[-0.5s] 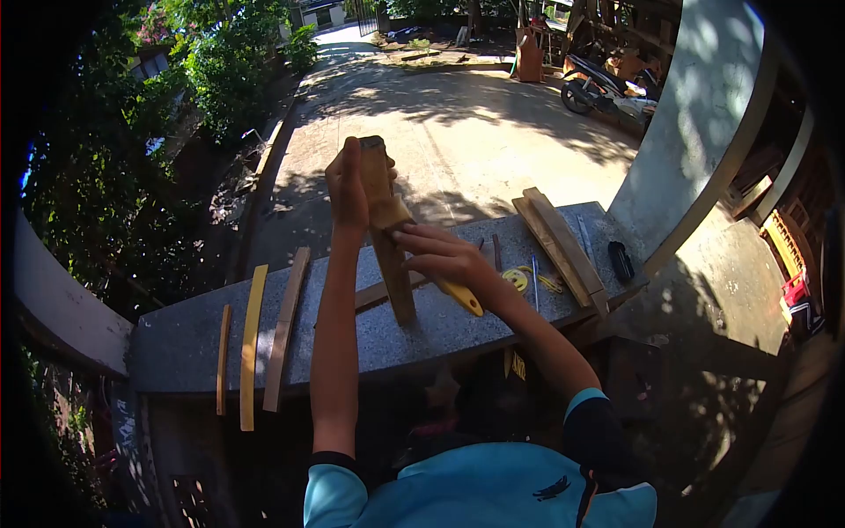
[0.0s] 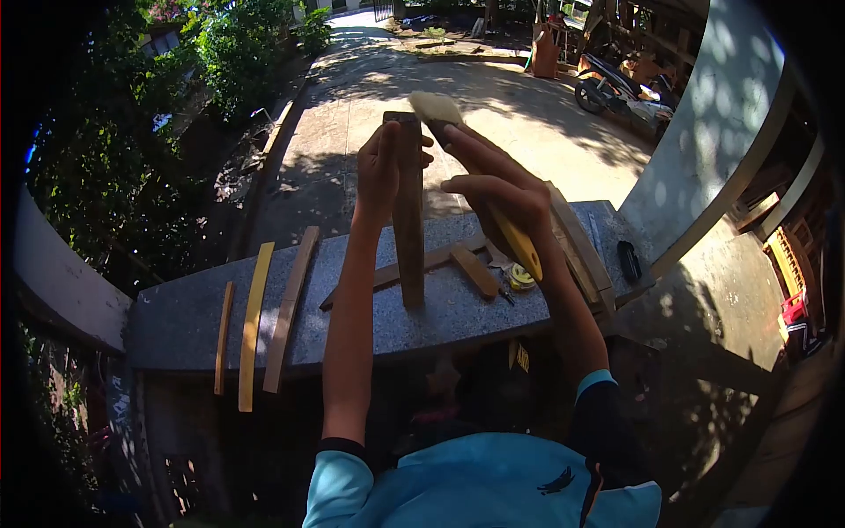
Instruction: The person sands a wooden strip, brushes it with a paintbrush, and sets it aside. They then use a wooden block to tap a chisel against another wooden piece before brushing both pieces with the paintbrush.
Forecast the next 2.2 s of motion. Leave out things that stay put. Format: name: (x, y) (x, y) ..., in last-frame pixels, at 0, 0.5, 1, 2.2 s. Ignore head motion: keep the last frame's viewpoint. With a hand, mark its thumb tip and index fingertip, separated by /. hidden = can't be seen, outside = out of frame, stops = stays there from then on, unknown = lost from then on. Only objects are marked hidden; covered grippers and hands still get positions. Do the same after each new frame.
thick wooden beam: (408, 214) (388, 224) (403, 279) (407, 316)
yellow-handled paintbrush: (478, 182) (437, 332) (475, 285) (505, 293)
left hand: (388, 122)/(416, 132) (366, 206)/(399, 214) (414, 299)/(397, 276) (409, 274)/(404, 252)
right hand: (456, 198)/(446, 183) (425, 339)/(416, 327) (474, 272)/(469, 264) (510, 279)/(501, 286)

